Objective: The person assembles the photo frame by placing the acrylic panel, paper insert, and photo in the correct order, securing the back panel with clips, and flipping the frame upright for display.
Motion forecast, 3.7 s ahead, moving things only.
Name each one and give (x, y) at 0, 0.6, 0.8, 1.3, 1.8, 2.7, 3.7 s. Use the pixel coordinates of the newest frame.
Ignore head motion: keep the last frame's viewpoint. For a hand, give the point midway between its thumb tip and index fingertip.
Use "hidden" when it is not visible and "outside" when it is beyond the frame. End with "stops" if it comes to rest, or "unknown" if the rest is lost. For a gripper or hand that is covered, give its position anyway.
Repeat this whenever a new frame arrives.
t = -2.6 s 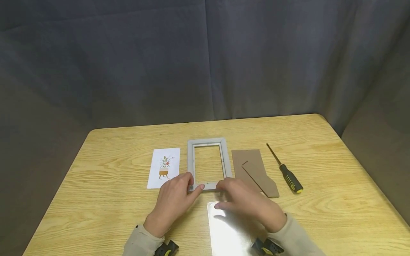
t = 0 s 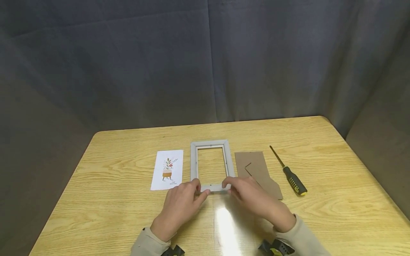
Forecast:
clear acrylic panel: (234, 215) (235, 197) (234, 195) (234, 184) (233, 173) (227, 158) hidden
left hand: (205, 189) (201, 183) (200, 182) (198, 180) stops
right hand: (226, 185) (230, 174) (230, 172) (231, 164) (235, 155) (229, 138) unknown

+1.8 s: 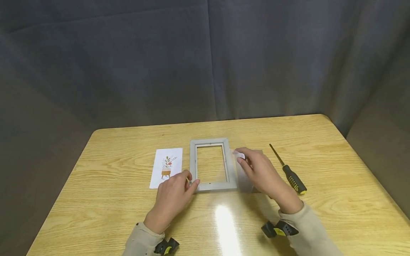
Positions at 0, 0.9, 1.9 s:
clear acrylic panel: (232, 171) (226, 157) hidden
right hand: (234, 153) (228, 137) unknown

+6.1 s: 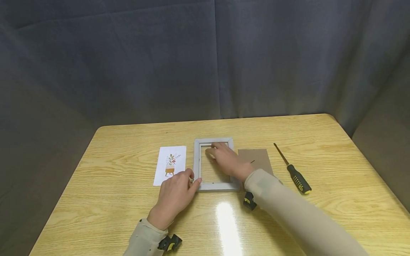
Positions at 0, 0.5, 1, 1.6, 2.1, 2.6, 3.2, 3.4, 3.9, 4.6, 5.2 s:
right hand: (210, 154) (210, 153) (217, 156) (219, 160) (219, 160) (216, 151) (219, 154) (221, 156) (224, 161) stops

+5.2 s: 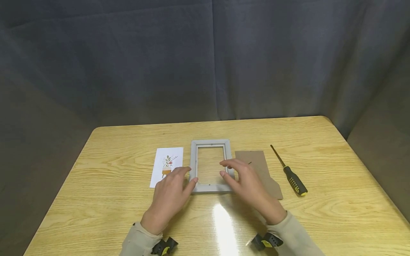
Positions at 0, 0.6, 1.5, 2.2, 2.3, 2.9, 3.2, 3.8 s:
white paper with flower print: (167, 167) (167, 167) (167, 167) (167, 168) (167, 168) (172, 165) (170, 160) (173, 161)
left hand: (196, 171) (187, 168) (180, 172) (179, 175) (178, 175) (172, 171) (171, 167) (170, 161)
right hand: (220, 165) (218, 168) (212, 174) stops

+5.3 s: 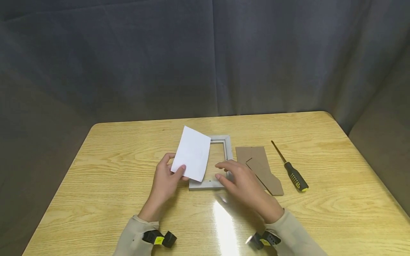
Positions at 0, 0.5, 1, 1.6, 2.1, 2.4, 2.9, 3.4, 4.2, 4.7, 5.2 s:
white paper with flower print: (192, 154) (200, 155) (198, 156) (198, 156) (201, 158) (193, 153) (199, 158) (202, 157) (208, 158) (211, 159) (212, 159)
left hand: (186, 159) (188, 162) (186, 164) (187, 169) (191, 172) (190, 171) (192, 173) (195, 175) (197, 173) (200, 175) (200, 175)

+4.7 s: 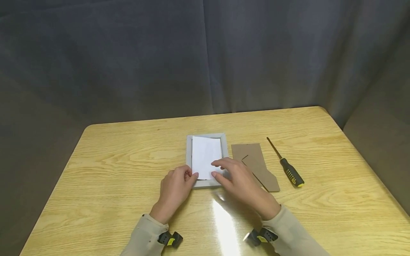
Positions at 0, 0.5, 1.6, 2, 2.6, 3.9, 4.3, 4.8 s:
left hand: (196, 174) (197, 175) (197, 172) (197, 169) (196, 169) (204, 171) (208, 174) (213, 177)
right hand: (212, 166) (213, 166) (212, 167) (212, 167) (213, 167) (230, 155) (236, 155) (241, 159)

